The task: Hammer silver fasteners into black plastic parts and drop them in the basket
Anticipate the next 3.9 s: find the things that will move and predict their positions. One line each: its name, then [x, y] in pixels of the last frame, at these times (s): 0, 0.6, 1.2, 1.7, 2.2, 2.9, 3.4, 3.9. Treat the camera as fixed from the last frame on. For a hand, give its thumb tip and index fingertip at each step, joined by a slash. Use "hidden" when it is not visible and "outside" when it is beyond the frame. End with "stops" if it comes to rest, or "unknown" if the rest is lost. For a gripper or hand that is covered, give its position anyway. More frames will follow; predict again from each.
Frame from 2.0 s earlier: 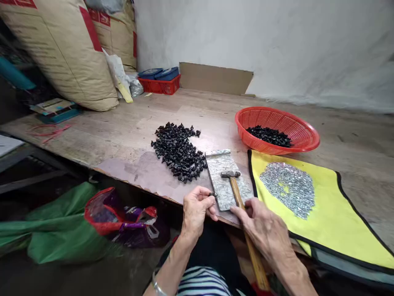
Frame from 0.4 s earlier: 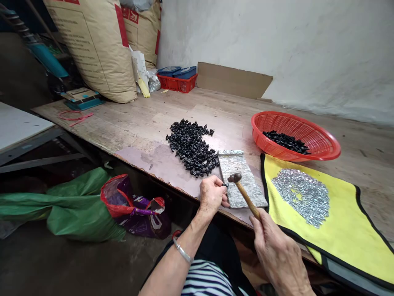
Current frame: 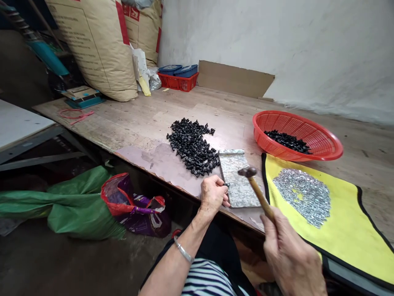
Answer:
wooden-handled hammer: [272, 216] [255, 220] [259, 221] stops
small black plastic part: [227, 185] [227, 185] [224, 197] [238, 207] [238, 205] [317, 130] hidden hidden
left hand: [229, 189]/[226, 187] [230, 188]/[225, 187] [225, 201]/[223, 203] [235, 209]/[240, 216] [236, 207]/[236, 209] [224, 206]/[225, 205] [193, 172]/[196, 168] [194, 176]/[198, 171]
right hand: [264, 222]/[263, 207] [252, 221]/[251, 211] [254, 208]/[253, 208] [239, 212]/[235, 202] [239, 208]/[237, 204] [322, 132]/[323, 133] [294, 199]/[293, 201] [294, 199]/[293, 203]

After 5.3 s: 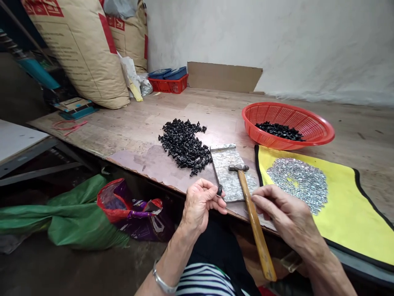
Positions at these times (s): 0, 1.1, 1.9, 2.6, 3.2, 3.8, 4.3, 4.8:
wooden-handled hammer: [254, 216] [254, 216] [254, 216] [254, 216] [254, 216] [255, 218] [253, 207] [258, 201]
small black plastic part: [220, 191] [222, 192] [220, 195] [219, 198] [222, 198] [216, 180] stops
tiny silver fastener: [251, 197] [226, 190] hidden hidden hidden hidden hidden hidden
left hand: [222, 185]/[213, 190] [225, 193]/[219, 190] [226, 196]/[220, 196] [226, 200]/[220, 199] [227, 199]/[222, 200] [220, 179]/[213, 179] [219, 180]/[214, 178] [218, 182]/[215, 179]
right hand: [254, 195]/[256, 203] [230, 189]/[230, 193] [225, 193]/[225, 193] [224, 198]/[226, 198] [226, 199]/[228, 199] [241, 202]/[251, 205] [244, 203]/[246, 205] [247, 202]/[247, 189]

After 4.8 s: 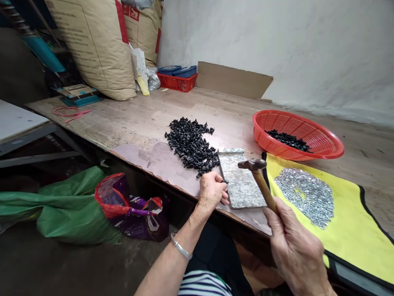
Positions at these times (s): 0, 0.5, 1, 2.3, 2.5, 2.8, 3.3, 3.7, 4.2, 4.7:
wooden-handled hammer: [274, 210] [259, 213] [270, 213] [266, 226] [267, 226] [272, 231] stops
small black plastic part: [225, 182] [225, 182] [226, 183] [224, 193] [227, 204] [236, 214] [231, 207] [232, 211] [308, 148] hidden
left hand: [227, 187]/[224, 184] [226, 188]/[224, 183] [226, 189]/[224, 183] [227, 196]/[224, 192] [228, 208]/[227, 205] [239, 217]/[236, 216] [233, 211]/[226, 207] [236, 216]/[229, 211] [218, 201]/[215, 198] [204, 178]/[203, 174]
right hand: [261, 211]/[259, 197] [260, 213]/[259, 199] [263, 212]/[263, 197] [257, 208]/[255, 198] [259, 211]/[256, 212] [237, 223]/[234, 212] [237, 217]/[232, 212] [239, 210]/[237, 222] [309, 146]/[300, 158] [302, 206]/[304, 207]

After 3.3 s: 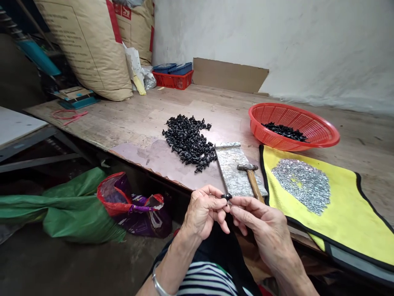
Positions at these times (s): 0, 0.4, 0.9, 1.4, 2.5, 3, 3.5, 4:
small black plastic part: [227, 197] [228, 201] [300, 135] hidden hidden hidden hidden hidden
small black plastic part: hidden hidden hidden hidden [226, 183] [230, 185] [232, 188] [230, 191]
tiny silver fastener: hidden hidden hidden hidden [242, 187] [234, 184] hidden hidden
left hand: [228, 199]/[222, 197] [231, 205]/[225, 201] [215, 192]/[212, 189] [201, 171]/[200, 168] [228, 180]/[220, 183] [238, 188]/[231, 187] [239, 191]/[232, 190] [237, 194]/[232, 195]
right hand: [232, 205]/[229, 202] [234, 199]/[233, 210] [301, 133]/[293, 146] [299, 194]/[300, 195] [245, 184]/[246, 190] [239, 183]/[238, 186] [235, 187]/[235, 186] [233, 191]/[238, 193]

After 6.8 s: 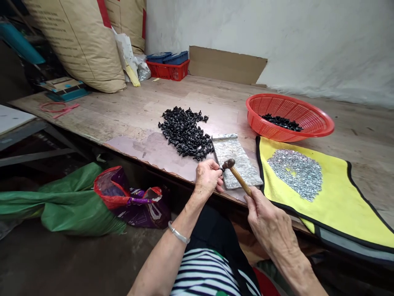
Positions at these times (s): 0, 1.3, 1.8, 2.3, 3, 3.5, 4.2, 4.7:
wooden-handled hammer: [254, 199] [249, 199] [263, 197] [261, 209] [257, 202] stops
small black plastic part: [222, 169] [220, 170] [221, 171] [222, 171] [222, 196] [215, 192] [218, 197] hidden
left hand: [223, 172]/[221, 170] [223, 173]/[220, 171] [222, 173]/[220, 171] [222, 173]/[218, 172] [220, 197]/[221, 200] [215, 191]/[212, 192] [220, 198]/[216, 199] [221, 198]/[218, 196]
right hand: [251, 197]/[246, 191] [254, 198]/[251, 181] [254, 198]/[255, 180] [248, 192]/[249, 179] [223, 203]/[219, 195] [217, 199]/[216, 196] [220, 197]/[222, 205] unknown

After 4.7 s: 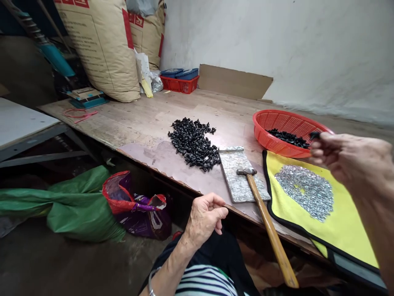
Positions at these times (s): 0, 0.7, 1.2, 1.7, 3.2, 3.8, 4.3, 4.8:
small black plastic part: hidden hidden hidden [214, 174] [234, 202] [239, 206] [236, 195] [230, 180]
tiny silver fastener: hidden hidden [300, 196] [244, 203] [236, 201] hidden hidden hidden
left hand: [229, 209]/[226, 207] [201, 166]/[205, 166] [204, 168]/[205, 163] [216, 178]/[212, 173] [238, 207]/[237, 205] [245, 209]/[240, 206] [241, 196]/[233, 194] [234, 181]/[228, 179]

